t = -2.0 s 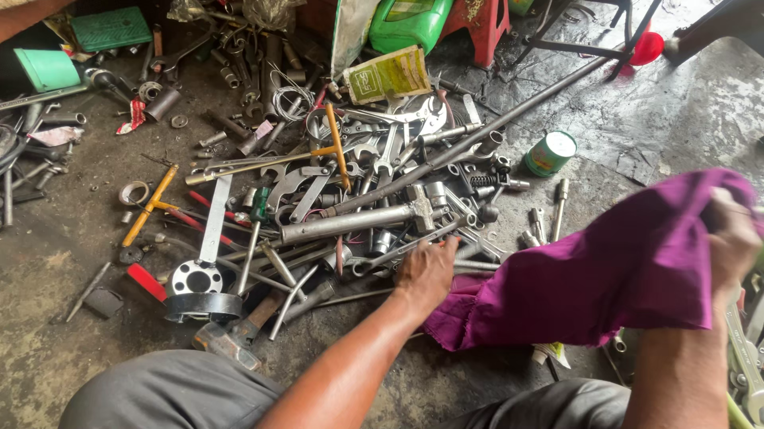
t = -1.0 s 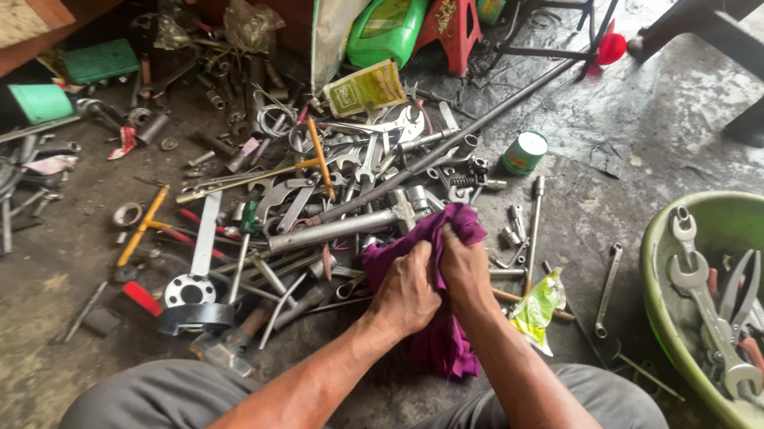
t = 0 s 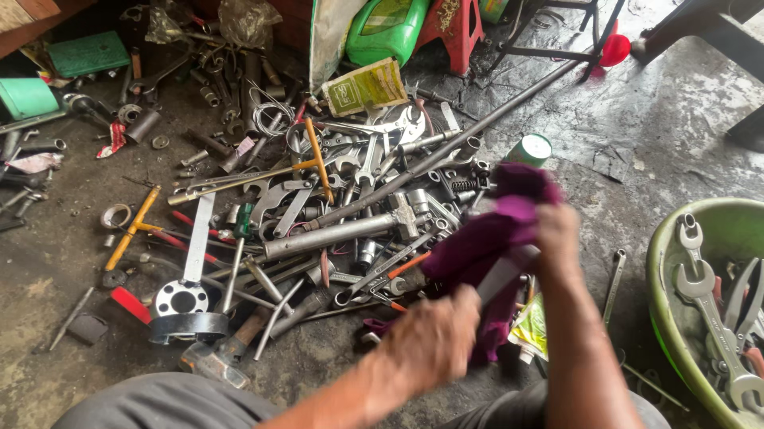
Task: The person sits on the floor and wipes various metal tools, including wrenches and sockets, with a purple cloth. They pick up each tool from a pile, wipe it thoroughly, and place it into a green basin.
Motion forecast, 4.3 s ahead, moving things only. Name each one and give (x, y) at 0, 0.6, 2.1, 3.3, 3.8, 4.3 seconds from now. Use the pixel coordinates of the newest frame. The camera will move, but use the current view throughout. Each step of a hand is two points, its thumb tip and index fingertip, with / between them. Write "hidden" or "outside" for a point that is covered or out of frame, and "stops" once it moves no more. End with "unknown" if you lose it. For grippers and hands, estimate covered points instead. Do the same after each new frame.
purple cloth: (487, 250) (464, 279) (444, 270) (513, 283) (434, 314) (456, 304)
double open-end wrench: (499, 276) hidden hidden (443, 222) (403, 226) (395, 213)
left hand: (473, 308)/(467, 317) (433, 272)/(430, 289) (417, 243)/(421, 227) (447, 258)/(439, 277) (409, 210)/(434, 222) (375, 192)/(398, 193)
right hand: (535, 209)/(526, 195) (465, 240)/(457, 221) (441, 242)/(431, 234) (501, 212)/(493, 209) (425, 250)/(411, 250) (446, 248)/(433, 245)

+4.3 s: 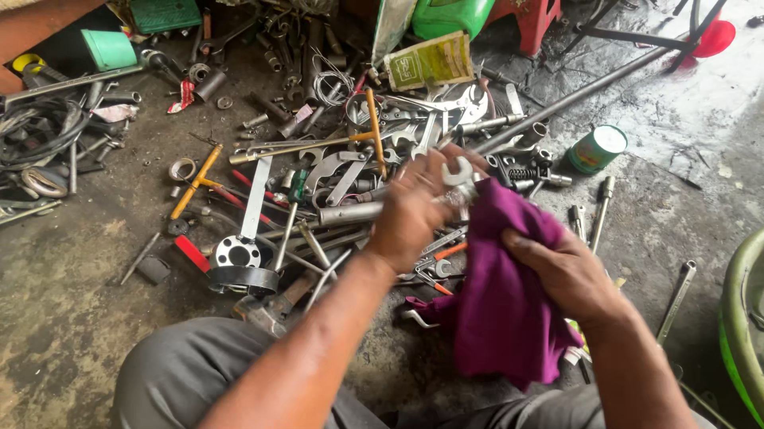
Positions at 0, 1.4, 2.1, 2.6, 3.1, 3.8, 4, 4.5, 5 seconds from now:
purple cloth: (507, 292) (545, 250) (550, 275) (504, 274) (475, 277) (493, 288) (492, 287) (484, 291) (479, 297)
double open-end wrench: (458, 191) (408, 170) (411, 182) (464, 208) (389, 194) (424, 188) (439, 190) (478, 193) (433, 203)
left hand: (441, 167)/(464, 171) (406, 154)/(421, 151) (409, 160)/(423, 158) (461, 192)/(471, 187) (364, 145)/(379, 149) (404, 152)/(435, 163) (457, 178)/(488, 187) (463, 165)/(492, 196) (417, 155)/(449, 179)
right hand: (505, 234)/(488, 229) (610, 188)/(592, 184) (593, 199)/(589, 168) (539, 203)/(525, 193) (454, 274)/(445, 253) (435, 260)/(431, 258) (465, 221)/(462, 221) (469, 225)/(468, 224) (444, 245)/(449, 234)

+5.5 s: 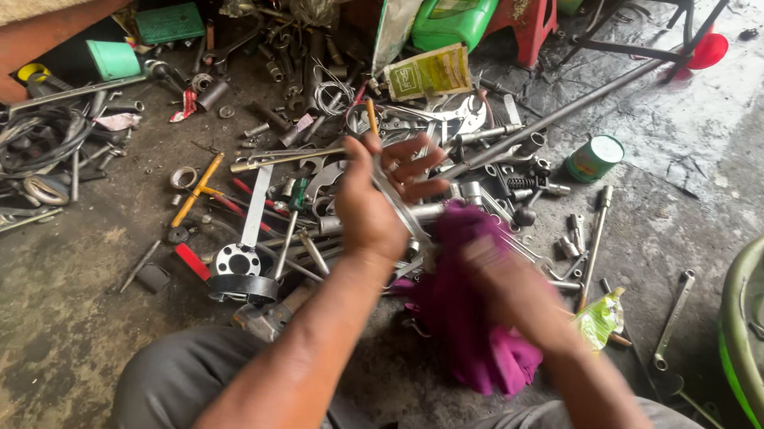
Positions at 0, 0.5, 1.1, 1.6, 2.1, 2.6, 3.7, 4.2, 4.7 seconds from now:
purple cloth: (472, 304) (480, 303) (491, 297) (463, 298) (484, 307) (467, 304) (488, 293) (487, 305) (487, 311)
double open-end wrench: (398, 209) (426, 232) (435, 238) (431, 197) (480, 245) (422, 198) (442, 212) hidden hidden
left hand: (343, 137)/(379, 144) (336, 156)/(378, 173) (358, 148)/(405, 176) (402, 156)/(420, 176) (478, 205)/(481, 222) (395, 154)/(406, 171) (373, 168)/(383, 200) (378, 169)/(389, 211) (387, 167)/(396, 216)
right hand: (467, 249)/(454, 250) (510, 210)/(498, 198) (516, 216)/(498, 222) (457, 256)/(456, 241) (503, 220)/(498, 220) (453, 244)/(435, 255) (462, 237)/(467, 237) (437, 259)/(439, 257) (441, 260)/(440, 256)

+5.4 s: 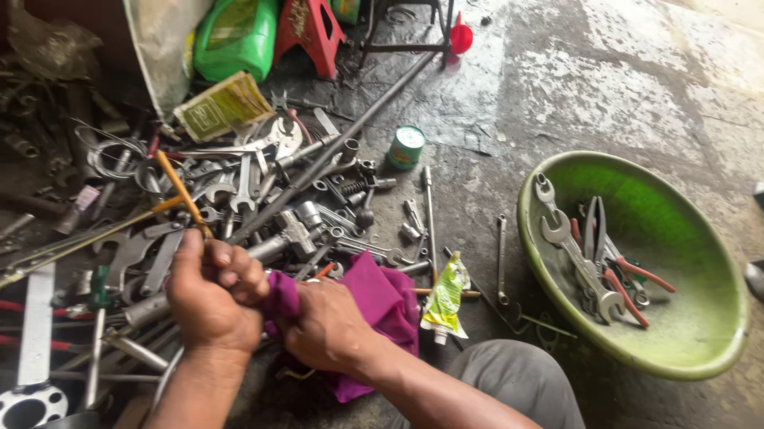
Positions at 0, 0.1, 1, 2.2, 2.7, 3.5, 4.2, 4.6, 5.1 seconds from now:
purple cloth: (364, 310) (362, 306) (348, 325) (328, 340) (363, 371) (323, 326) (295, 304) (334, 342) (307, 316)
long double ring wrench: hidden hidden hidden hidden hidden (389, 194) (251, 326) (288, 223) (286, 243)
left hand: (173, 229)/(209, 263) (174, 229)/(214, 263) (156, 230)/(208, 257) (321, 289)/(329, 283) (373, 381)/(374, 388) (243, 249)/(265, 255) (181, 218)/(211, 249) (312, 249)/(332, 270) (251, 226)/(287, 244)
right hand: (280, 306)/(282, 299) (277, 310)/(276, 299) (295, 308)/(284, 291) (438, 195)/(426, 188) (405, 209)/(399, 197) (420, 222)/(418, 227) (268, 354)/(278, 338) (323, 278)/(318, 282) (295, 312)/(295, 306)

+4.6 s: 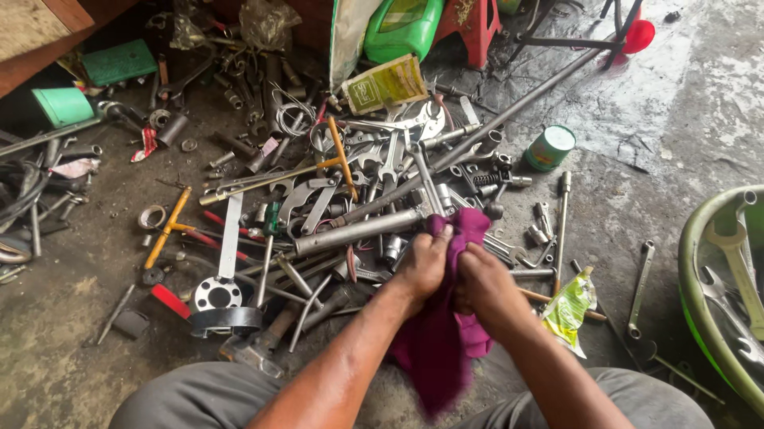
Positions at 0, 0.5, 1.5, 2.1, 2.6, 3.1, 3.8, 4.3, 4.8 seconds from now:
purple cloth: (444, 316) (429, 284) (419, 276) (412, 255) (404, 240) (410, 252) (419, 258) (416, 263) (428, 259)
long double ring wrench: (431, 197) (428, 214) (420, 253) (384, 271) (398, 252) (393, 255) (394, 262) (394, 249) (399, 236)
left hand: (442, 225)/(454, 249) (399, 192)/(424, 215) (388, 178)/(398, 221) (316, 164)/(343, 182) (339, 165)/(348, 160) (357, 169)/(361, 182) (365, 160)/(365, 170) (373, 169)/(371, 186) (398, 180)/(409, 192)
right hand: (452, 253)/(446, 257) (428, 276)/(426, 271) (421, 281)/(414, 284) (400, 313)/(400, 302) (420, 300)/(416, 290) (411, 308)/(410, 281) (408, 313)/(409, 284) (412, 313)/(409, 292) (407, 274)/(410, 282)

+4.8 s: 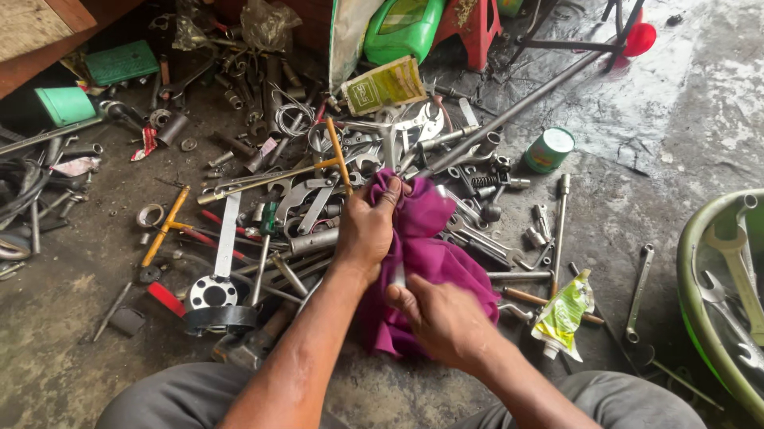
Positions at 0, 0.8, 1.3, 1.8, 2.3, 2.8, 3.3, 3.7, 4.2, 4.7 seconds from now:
purple cloth: (424, 262) (424, 282) (426, 281) (415, 262) (412, 251) (407, 263) (407, 263) (419, 245) (407, 253) (402, 278)
long double ring wrench: (395, 238) (508, 225) (475, 225) (472, 199) (442, 229) (437, 234) (443, 225) (427, 220) (401, 235) (421, 234)
left hand: (395, 183)/(405, 195) (445, 210)/(432, 215) (402, 180)/(400, 208) (359, 167)/(370, 163) (385, 169)/(378, 141) (386, 186)/(383, 131) (393, 192)/(393, 163) (384, 173)/(417, 176) (375, 178)/(375, 191) (393, 184)/(388, 220)
right hand: (402, 277)/(405, 285) (572, 193)/(568, 229) (496, 220)/(510, 228) (499, 222)/(514, 219) (459, 245)/(449, 279) (457, 257)/(459, 301) (478, 242)/(486, 293) (457, 243)/(464, 291) (417, 267)/(426, 290) (440, 262)/(446, 283)

